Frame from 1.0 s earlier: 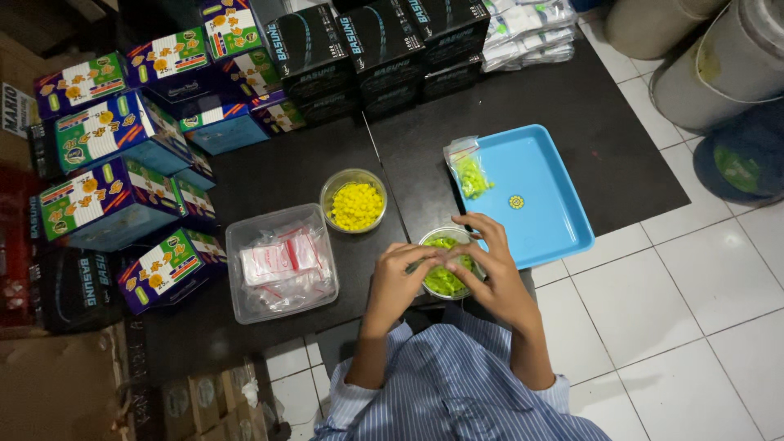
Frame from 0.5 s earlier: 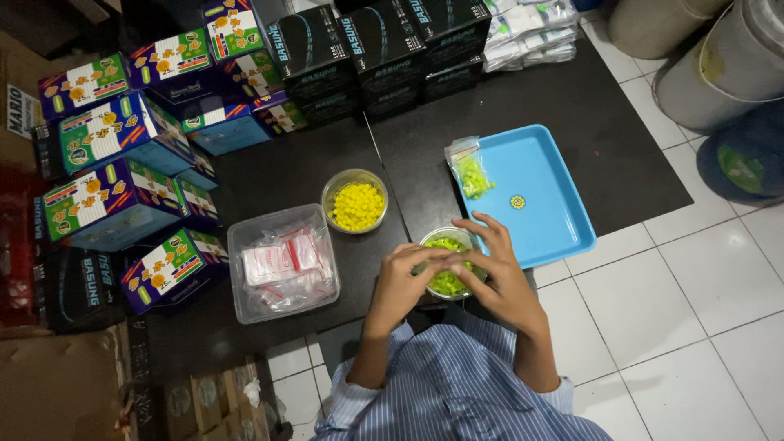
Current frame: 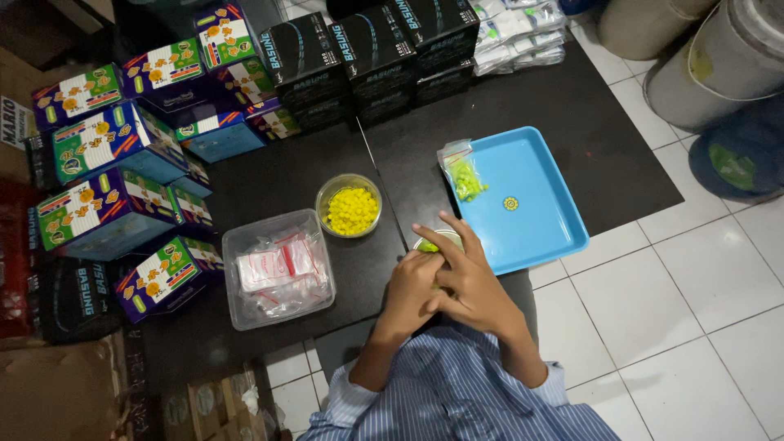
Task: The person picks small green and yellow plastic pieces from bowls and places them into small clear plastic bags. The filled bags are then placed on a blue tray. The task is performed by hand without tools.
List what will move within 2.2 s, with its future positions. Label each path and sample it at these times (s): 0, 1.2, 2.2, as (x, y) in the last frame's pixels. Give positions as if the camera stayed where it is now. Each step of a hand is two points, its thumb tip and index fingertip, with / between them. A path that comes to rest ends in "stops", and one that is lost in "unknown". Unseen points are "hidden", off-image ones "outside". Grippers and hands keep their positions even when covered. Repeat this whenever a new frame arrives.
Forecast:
left hand: (464, 299)/(441, 276) (417, 271)/(407, 280) (419, 264)/(403, 274)
right hand: (417, 315)/(440, 292) (446, 267)/(438, 259) (446, 267)/(431, 251)

